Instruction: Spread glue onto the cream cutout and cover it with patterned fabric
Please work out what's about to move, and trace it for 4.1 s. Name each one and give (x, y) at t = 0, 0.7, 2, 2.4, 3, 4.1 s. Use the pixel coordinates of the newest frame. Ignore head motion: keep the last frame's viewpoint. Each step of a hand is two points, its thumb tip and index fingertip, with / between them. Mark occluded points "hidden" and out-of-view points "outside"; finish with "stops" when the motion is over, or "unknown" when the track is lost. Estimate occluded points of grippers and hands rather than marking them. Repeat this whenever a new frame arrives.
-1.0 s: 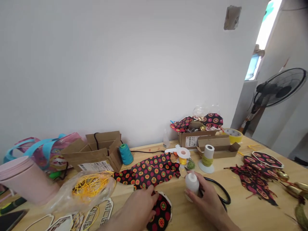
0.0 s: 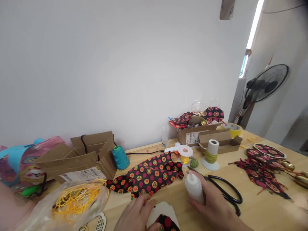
white glue bottle with yellow label: (194, 187) (190, 183) hidden (189, 185) hidden (152, 183)
small black patterned fabric piece: (164, 223) (165, 230) (165, 230) (165, 230) (165, 220) (139, 216)

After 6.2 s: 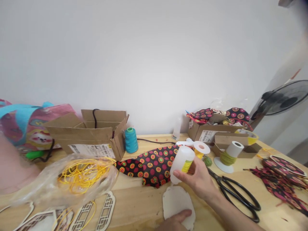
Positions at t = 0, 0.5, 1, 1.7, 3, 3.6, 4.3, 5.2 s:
white glue bottle with yellow label: (182, 165) (182, 165) (186, 159) (183, 160) (184, 159) (186, 157) (188, 156) (191, 162)
cream cutout: (178, 207) (178, 207) (178, 207) (178, 207) (178, 207) (178, 207) (178, 207) (184, 201)
right hand: (173, 172)/(175, 160) (174, 169)/(177, 158) (184, 152)/(182, 151) (183, 155)/(181, 153) (185, 154)/(183, 150) (187, 150)/(184, 146) (191, 147)/(187, 146) (183, 168)/(185, 162)

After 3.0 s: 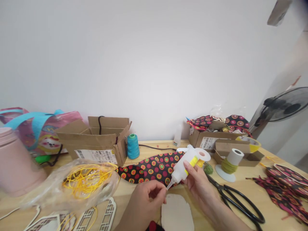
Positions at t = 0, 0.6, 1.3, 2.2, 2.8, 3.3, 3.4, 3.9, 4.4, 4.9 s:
white glue bottle with yellow label: (184, 166) (186, 164) (188, 163) (190, 169) (189, 172) (189, 172) (188, 172) (187, 173) (188, 172) (185, 174)
cream cutout: (177, 214) (177, 214) (177, 214) (184, 210) stops
left hand: (166, 188)/(169, 199) (166, 186)/(170, 195) (173, 215)/outside outside outside outside outside outside stops
right hand: (184, 161)/(183, 157) (187, 157)/(184, 153) (190, 154)/(187, 153) (182, 175)/(184, 169) (181, 178)/(185, 174) (181, 179)/(184, 173) (181, 179)/(184, 173) (179, 180)/(181, 172) (180, 179)/(183, 173) (177, 183)/(178, 173)

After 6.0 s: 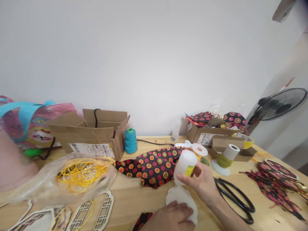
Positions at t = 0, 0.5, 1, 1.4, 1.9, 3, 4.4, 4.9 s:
white glue bottle with yellow label: (185, 167) (183, 168) (189, 163) (187, 166) (187, 166) (183, 168) (184, 167) (182, 175)
left hand: outside/(190, 227) outside/(190, 226) (188, 230)/(186, 226) (188, 230)/(187, 225) (190, 230)/(187, 226) (190, 230)/(187, 226) (191, 222)/(194, 219) (192, 222)/(193, 220)
right hand: (176, 176)/(179, 170) (176, 175)/(180, 169) (181, 170)/(184, 163) (179, 173)/(181, 166) (179, 172)/(182, 167) (174, 177)/(177, 170) (177, 174)/(179, 167) (175, 180)/(176, 172)

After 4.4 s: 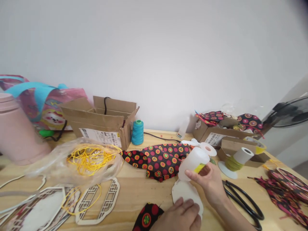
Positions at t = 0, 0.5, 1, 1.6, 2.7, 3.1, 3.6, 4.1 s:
white glue bottle with yellow label: (193, 164) (190, 171) (190, 172) (203, 158) (204, 162) (202, 163) (207, 160) (216, 158)
right hand: (185, 170)/(187, 163) (183, 176)/(184, 168) (183, 178)/(184, 170) (196, 162)/(196, 155) (195, 171)/(195, 163) (196, 172)/(196, 162) (199, 171)/(198, 161) (214, 165)/(207, 153)

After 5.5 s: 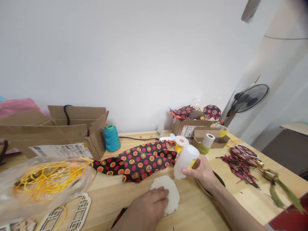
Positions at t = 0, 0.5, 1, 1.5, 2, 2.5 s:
white glue bottle with yellow label: (186, 162) (186, 165) (187, 169) (186, 165) (171, 162) (162, 172)
left hand: (162, 210)/(170, 203) (163, 210)/(168, 201) (162, 205)/(170, 202) (164, 205)/(174, 202) (174, 218)/(178, 205) (174, 211)/(180, 198)
right hand: (182, 171)/(182, 163) (184, 177)/(183, 168) (186, 180)/(184, 170) (185, 176)/(182, 165) (167, 177)/(165, 164) (157, 183)/(158, 170)

